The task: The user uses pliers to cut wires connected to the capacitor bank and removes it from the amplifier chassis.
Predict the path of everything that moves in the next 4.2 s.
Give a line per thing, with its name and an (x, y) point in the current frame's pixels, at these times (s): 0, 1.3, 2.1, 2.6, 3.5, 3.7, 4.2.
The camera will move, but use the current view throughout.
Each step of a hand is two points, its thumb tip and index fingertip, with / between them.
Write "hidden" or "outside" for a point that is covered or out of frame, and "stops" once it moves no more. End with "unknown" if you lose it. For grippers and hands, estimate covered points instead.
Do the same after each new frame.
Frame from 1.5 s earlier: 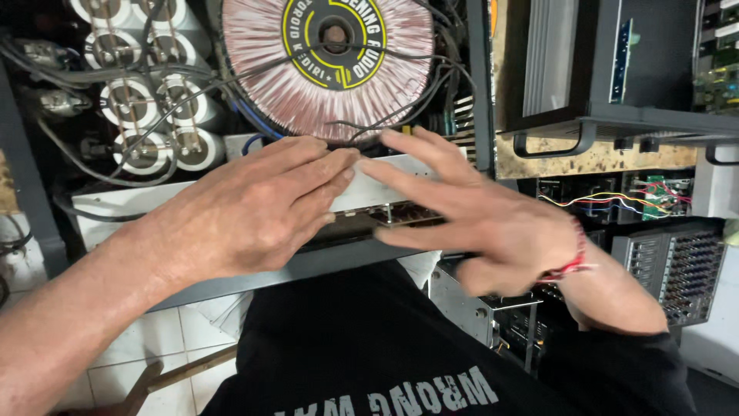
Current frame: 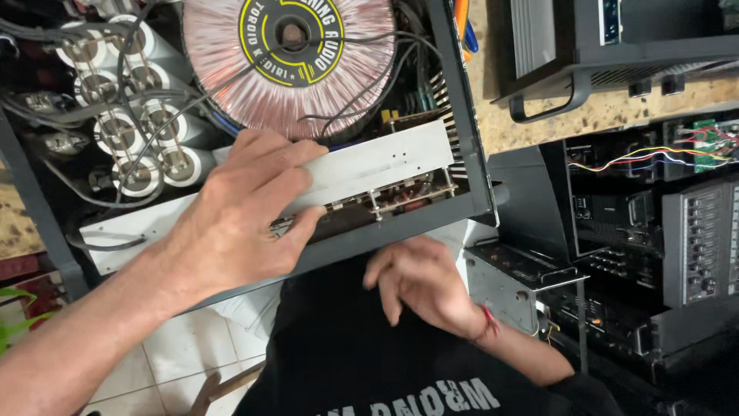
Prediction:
long white metal plate with attached circuit boards: (271, 194) (243, 202) (251, 200) (255, 197) (260, 200) (262, 199) (250, 202)
left hand: (320, 199)/(299, 196) (302, 196)/(295, 196) (342, 215)/(328, 165) (322, 176)/(345, 152) (337, 199)/(336, 160) (341, 201)/(332, 162) (319, 187)/(331, 161)
right hand: (397, 258)/(388, 277) (391, 242)/(392, 246) (387, 237)/(369, 218) (356, 287)/(341, 297) (419, 181)/(418, 178) (402, 213)/(397, 208) (404, 185)/(381, 183)

